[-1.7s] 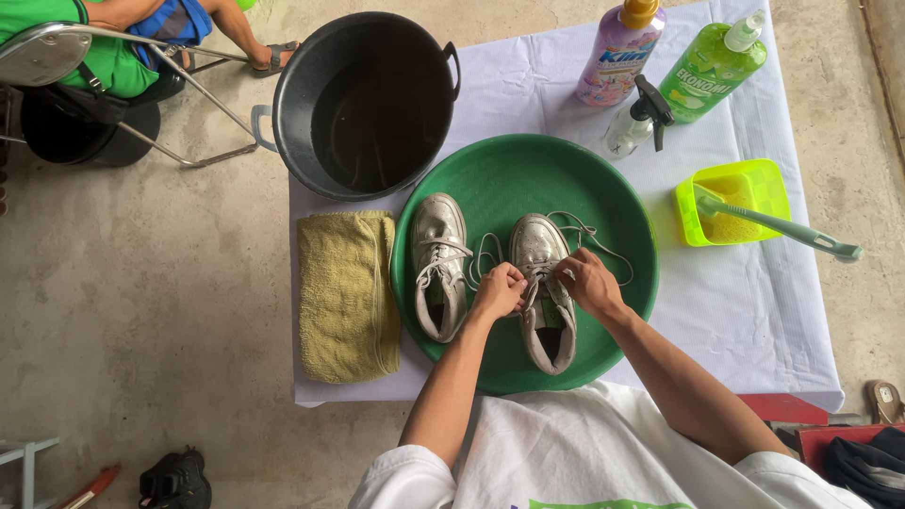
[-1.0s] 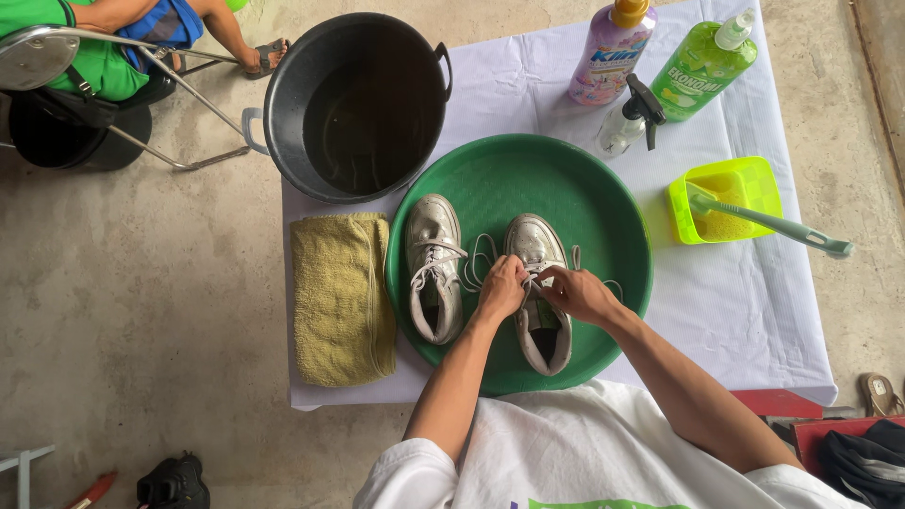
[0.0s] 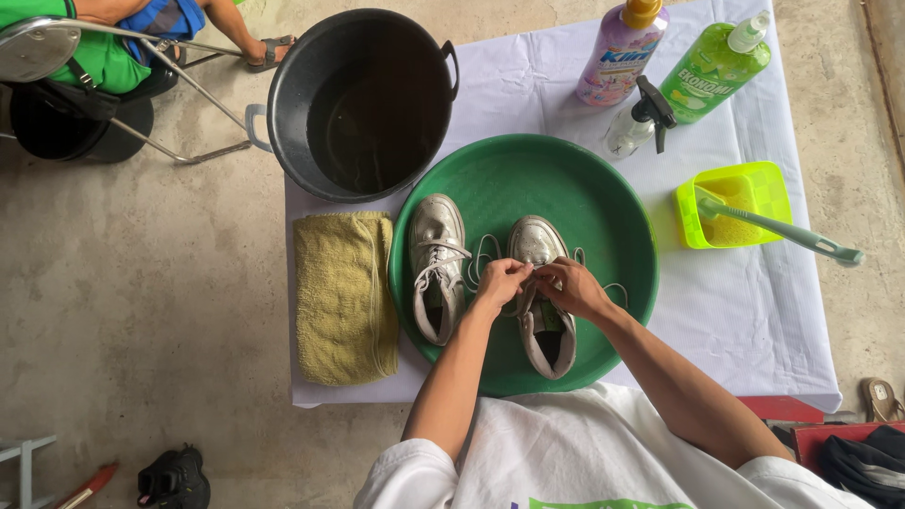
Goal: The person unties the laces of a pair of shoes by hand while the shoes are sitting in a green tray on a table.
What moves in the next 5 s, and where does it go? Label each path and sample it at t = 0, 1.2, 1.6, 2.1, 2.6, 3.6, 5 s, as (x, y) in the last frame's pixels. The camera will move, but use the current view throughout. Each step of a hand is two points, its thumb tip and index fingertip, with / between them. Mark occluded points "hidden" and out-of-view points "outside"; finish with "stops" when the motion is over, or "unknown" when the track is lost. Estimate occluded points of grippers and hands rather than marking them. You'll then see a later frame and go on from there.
left hand: (532, 264)/(528, 272) (533, 288)/(522, 281) stops
right hand: (540, 285)/(537, 274) (530, 270)/(548, 270) (530, 276)/(542, 272) (526, 250)/(535, 246) (532, 277)/(533, 270) (534, 277)/(531, 270) (529, 258)/(531, 250)

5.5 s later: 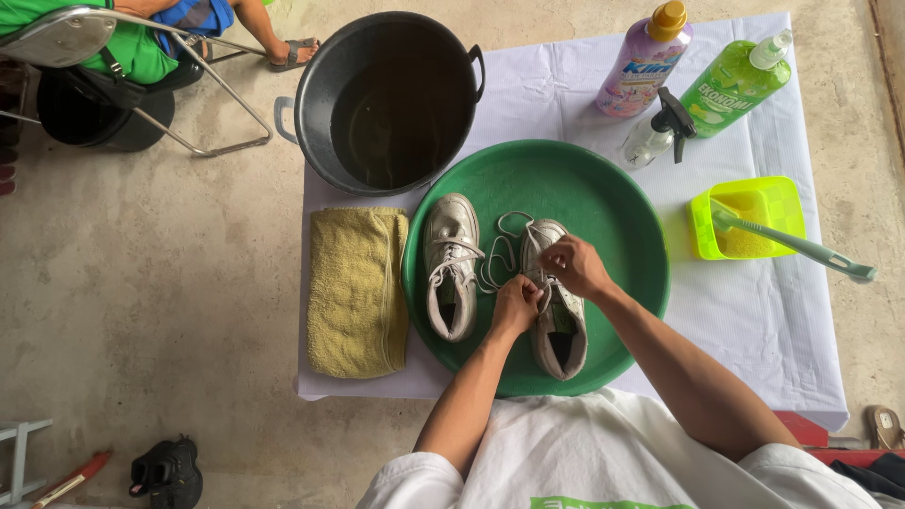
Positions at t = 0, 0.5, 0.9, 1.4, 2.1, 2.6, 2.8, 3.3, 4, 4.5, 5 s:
white shoelace: (534, 263) (527, 267) (527, 261) (530, 255) (537, 272) (540, 275) (539, 275) (538, 274) (556, 277) stops
left hand: (540, 291)/(531, 291) (536, 289)/(531, 288) (551, 290)/(531, 292) (553, 295)/(528, 287) (536, 286)/(527, 287) (533, 283)/(522, 283) (550, 297)/(523, 278) (533, 297)/(523, 284) (561, 259)/(556, 257) (550, 267)/(554, 267) (551, 257)/(556, 250)
right hand: (542, 261)/(542, 258) (539, 285)/(542, 273) (541, 265)/(542, 260) (540, 228)/(549, 226) (558, 295)/(574, 286) (563, 289)/(573, 285) (555, 285)/(569, 274) (568, 291)/(567, 276) (561, 291)/(566, 280) stops

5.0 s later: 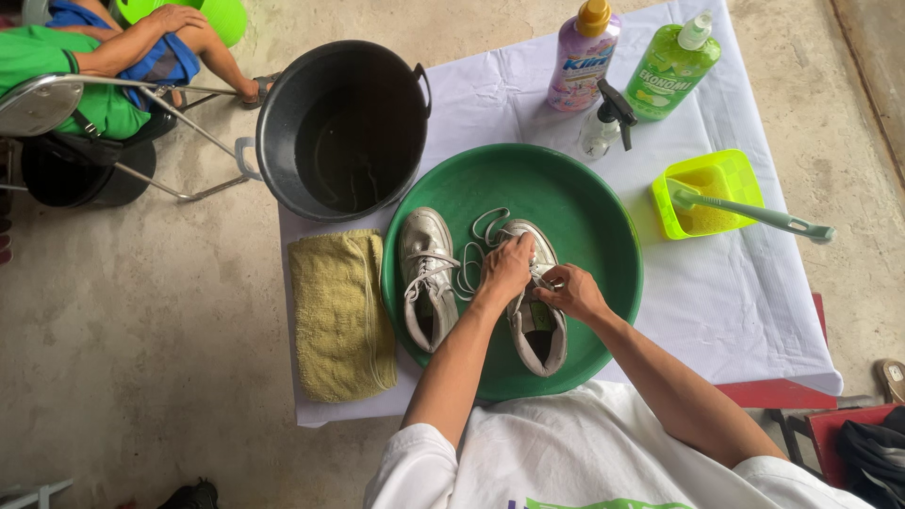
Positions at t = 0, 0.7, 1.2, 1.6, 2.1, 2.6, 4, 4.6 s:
left hand: (524, 257)/(529, 249) (527, 265)/(532, 262) (524, 272)/(532, 264) (528, 267)/(531, 264) (515, 273)/(522, 265) (528, 267)/(527, 273) (544, 281)/(544, 261) (530, 249)/(526, 251)

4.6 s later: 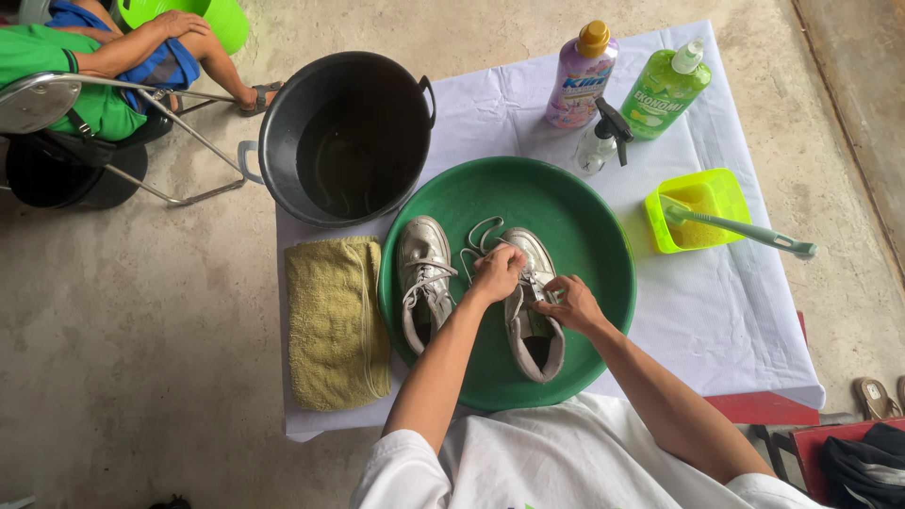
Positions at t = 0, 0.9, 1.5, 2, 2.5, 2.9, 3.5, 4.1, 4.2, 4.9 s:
white shoelace: (523, 276) (522, 274) (491, 254) (518, 274) (487, 243) (523, 274) (491, 247) (490, 242) (490, 242) (519, 249)
left hand: (527, 257)/(523, 259) (532, 247)/(526, 248) (539, 271)/(534, 274) (508, 228)/(508, 221) (535, 264)/(531, 271) (521, 243)/(522, 239) (539, 269)/(533, 273) (533, 276)/(539, 262) (536, 272)/(537, 271) (508, 199)/(510, 207)

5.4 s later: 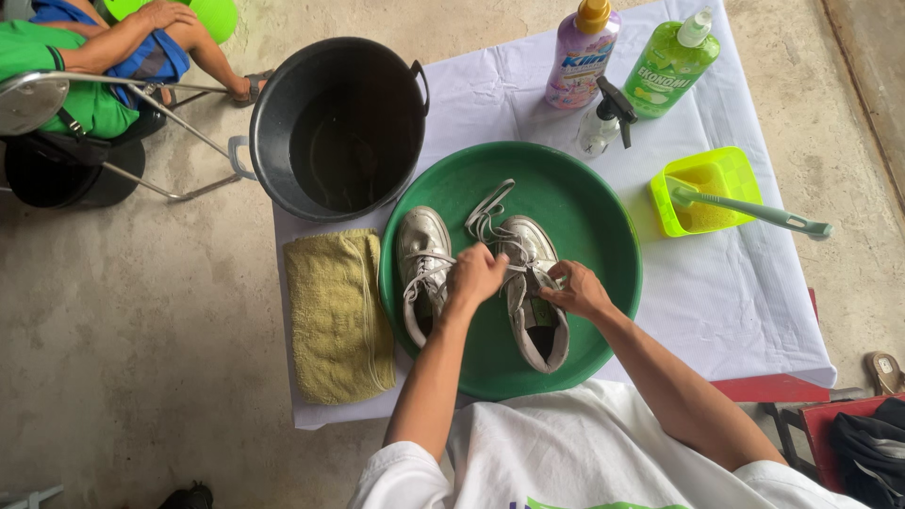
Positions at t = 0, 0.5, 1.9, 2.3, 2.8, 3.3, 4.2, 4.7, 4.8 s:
white shoelace: (508, 252) (509, 253) (502, 245) (504, 247) (499, 252) (458, 268) (511, 268) (515, 270) (520, 270)
left hand: (507, 256)/(491, 263) (519, 291)/(514, 290) (527, 290)/(516, 262) (519, 280)/(513, 270) (494, 256)/(498, 258) (385, 263)/(399, 261) (350, 255)/(360, 261) (465, 256)/(459, 250) (496, 254)/(494, 249)
right hand: (542, 292)/(552, 274) (536, 300)/(549, 285) (523, 275)/(524, 261) (517, 265)/(527, 262) (530, 250)/(525, 242) (509, 267)/(515, 261) (657, 201)/(640, 208) (584, 275)/(583, 266) (552, 282)/(557, 275)

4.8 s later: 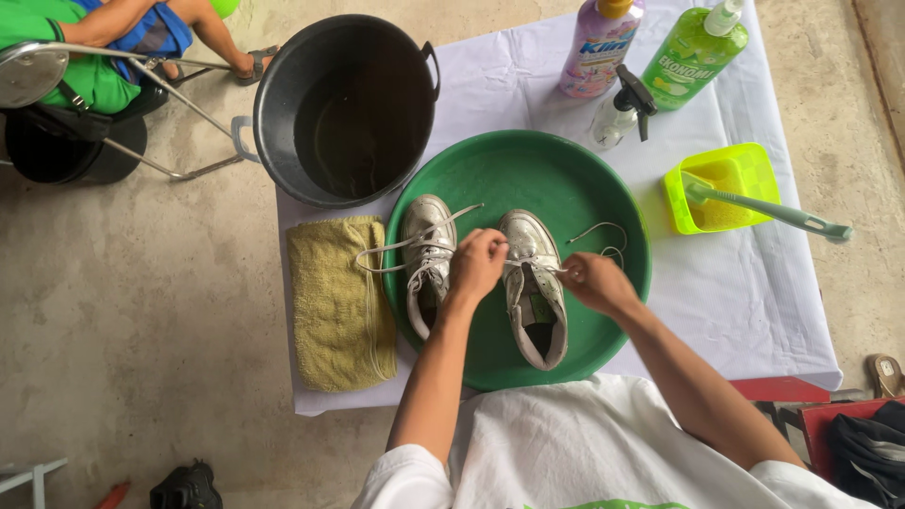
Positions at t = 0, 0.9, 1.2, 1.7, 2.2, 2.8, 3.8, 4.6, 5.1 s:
left hand: (504, 246)/(503, 241) (531, 257)/(527, 252) (530, 262)/(527, 254) (524, 260)/(524, 250) (529, 256)/(527, 261) (525, 251)/(522, 250) (530, 251)/(528, 239) (530, 247)/(525, 243) (534, 252)/(530, 249)
right hand: (560, 276)/(566, 269) (534, 287)/(537, 274) (532, 288)/(537, 274) (532, 288)/(548, 253) (533, 287)/(540, 275) (531, 287)/(541, 273) stops

